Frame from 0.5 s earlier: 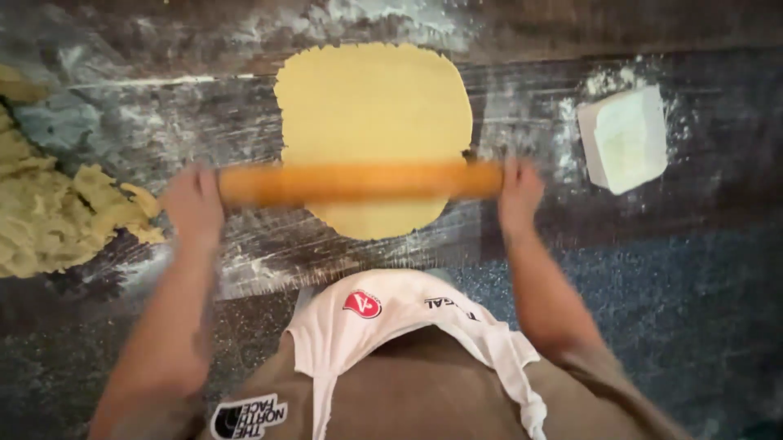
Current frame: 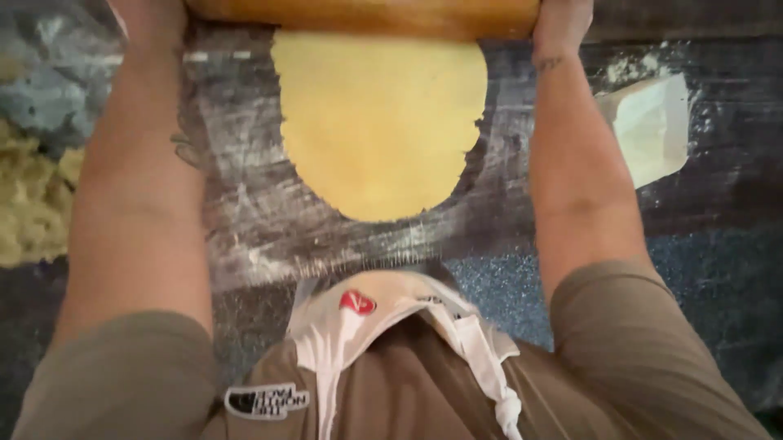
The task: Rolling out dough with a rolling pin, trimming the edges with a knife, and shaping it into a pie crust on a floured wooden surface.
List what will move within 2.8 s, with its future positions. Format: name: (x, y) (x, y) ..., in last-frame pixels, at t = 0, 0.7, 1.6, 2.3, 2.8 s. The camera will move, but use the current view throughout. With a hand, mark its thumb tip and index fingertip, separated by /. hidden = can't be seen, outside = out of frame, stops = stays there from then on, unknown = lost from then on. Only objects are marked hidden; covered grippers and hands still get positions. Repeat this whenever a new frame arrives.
wooden rolling pin: (362, 15) (446, 191) (560, 161) (560, 161) (440, 129)
flat round sheet of yellow dough: (379, 116) (379, 116) (314, 168) (366, 130) (356, 140)
left hand: (179, 81)/(181, 101) (313, 92)/(312, 79) (249, 198)/(242, 198) (306, 136)/(291, 131) (276, 171)/(247, 156)
right hand: (534, 36)/(535, 50) (439, 220)/(451, 167) (421, 206)/(436, 180) (491, 110)/(496, 98) (436, 148)/(442, 96)

